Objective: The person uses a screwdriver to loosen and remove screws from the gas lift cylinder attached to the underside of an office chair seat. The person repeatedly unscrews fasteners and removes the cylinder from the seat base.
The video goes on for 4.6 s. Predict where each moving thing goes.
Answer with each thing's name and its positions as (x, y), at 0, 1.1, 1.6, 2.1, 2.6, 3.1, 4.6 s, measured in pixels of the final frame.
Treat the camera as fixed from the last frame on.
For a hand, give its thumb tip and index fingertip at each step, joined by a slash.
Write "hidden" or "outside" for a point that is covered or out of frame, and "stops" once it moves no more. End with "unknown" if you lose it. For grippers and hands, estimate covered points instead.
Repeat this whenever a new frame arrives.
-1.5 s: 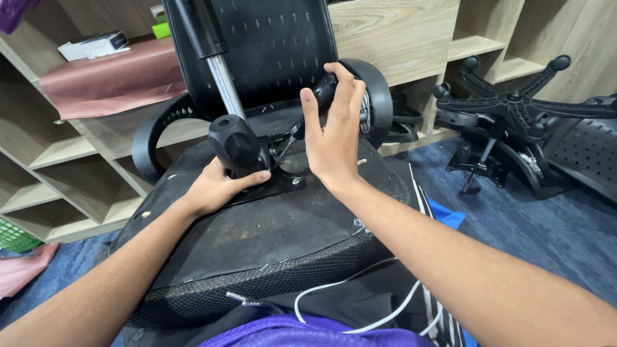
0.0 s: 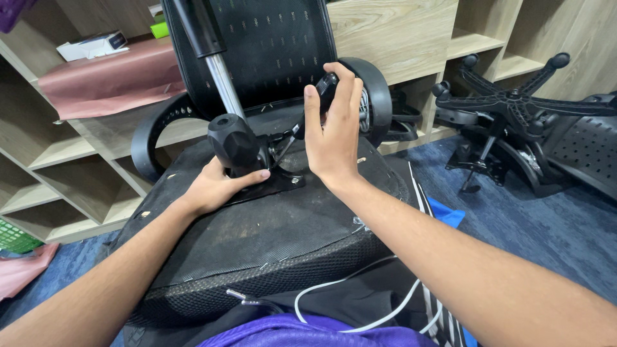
black-handled screwdriver: (303, 123) (309, 122) (307, 116) (314, 113) (309, 135) (298, 147) (299, 156)
left hand: (266, 177)/(250, 162) (265, 176)/(250, 162) (264, 177)/(251, 163) (265, 176)/(250, 163) (265, 176)/(249, 161) (255, 181)/(239, 154) outside
right hand: (311, 90)/(329, 67) (332, 91)/(341, 64) (321, 85)/(341, 51) (331, 82)/(355, 57) (303, 140)/(319, 131) (290, 158)/(309, 141) unknown

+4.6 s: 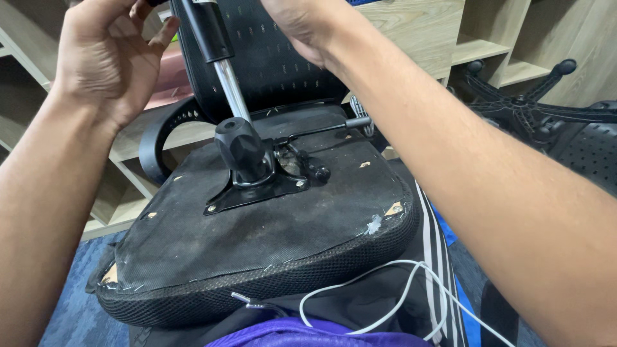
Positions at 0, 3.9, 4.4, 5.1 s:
left hand: outside (102, 1)/(97, 15) (102, 0)/(102, 12) (209, 128)/(196, 68)

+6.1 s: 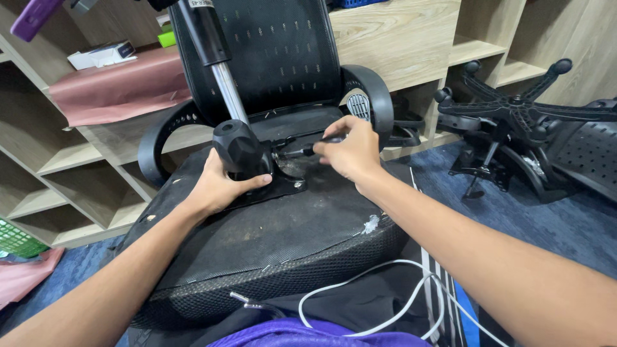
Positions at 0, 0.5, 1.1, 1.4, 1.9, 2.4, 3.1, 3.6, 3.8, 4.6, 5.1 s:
black-handled screwdriver: (313, 148) (335, 131) (327, 132) (326, 133) (322, 134) (319, 131) (318, 137) (318, 131) (315, 132) stops
left hand: (266, 181)/(243, 146) (269, 179)/(252, 168) stops
right hand: (317, 146)/(327, 136) (348, 109)/(372, 102) (337, 107)/(361, 93) (337, 103)/(355, 93) (338, 105)/(344, 106) (342, 100)/(353, 88) (334, 99)/(349, 91) (335, 101)/(340, 96) (329, 98)/(340, 88) (330, 102)/(340, 93) (328, 111)/(336, 95)

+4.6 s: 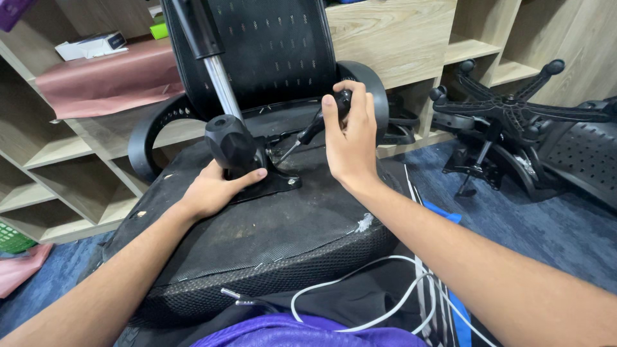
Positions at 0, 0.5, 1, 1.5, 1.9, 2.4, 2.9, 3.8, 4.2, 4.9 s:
right hand: (326, 97)/(337, 88) (324, 106)/(333, 90) (328, 105)/(339, 75) (322, 99)/(335, 78) (331, 104)/(333, 96) (329, 104)/(342, 73) (320, 100)/(333, 80) (323, 98)/(340, 76) (323, 106)/(332, 94) (332, 106)/(342, 90)

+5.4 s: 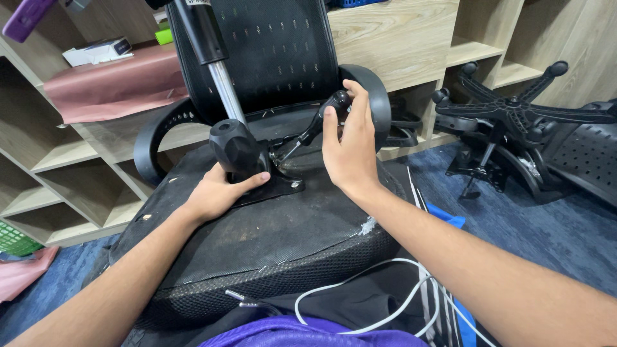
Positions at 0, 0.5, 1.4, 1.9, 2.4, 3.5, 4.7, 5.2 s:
left hand: (265, 178)/(249, 168) (264, 179)/(247, 163) (8, 48)/outside (5, 28)/outside (12, 19)/outside (26, 32)/(96, 7) (52, 19)/(113, 9) (103, 64)/(133, 25)
right hand: (330, 105)/(345, 79) (327, 107)/(338, 100) (331, 106)/(344, 100) (330, 107)/(343, 101) (329, 107)/(343, 100) (330, 108)/(344, 100) (330, 106)/(344, 99) (331, 107)/(348, 97)

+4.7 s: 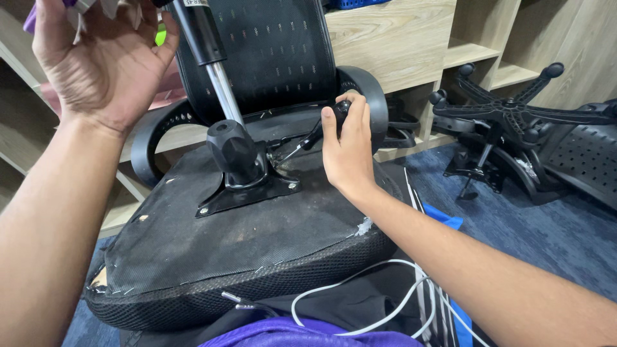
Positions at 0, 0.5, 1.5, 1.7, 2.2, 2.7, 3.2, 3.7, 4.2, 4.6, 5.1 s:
black-handled screwdriver: (313, 136) (314, 135) (309, 129) (305, 130) (312, 130) (313, 130) (312, 130) (313, 131) (312, 128) (308, 134) (299, 133)
left hand: (43, 18)/(106, 8) (96, 63)/(127, 24) (261, 184)/(245, 162) (264, 181)/(242, 153) (136, 107)/(162, 73) outside (3, 6)/(106, 10) (27, 26)/(109, 12) (180, 110)/(186, 65) (258, 171)/(241, 137) (261, 175)/(252, 170)
right hand: (326, 107)/(340, 99) (327, 107)/(344, 97) (324, 105)/(337, 79) (318, 104)/(331, 83) (324, 104)/(339, 90) (325, 104)/(340, 89) (324, 103)/(339, 89) (324, 104)/(339, 90) (330, 108)/(346, 85) (319, 102)/(329, 95) (308, 113)/(315, 88)

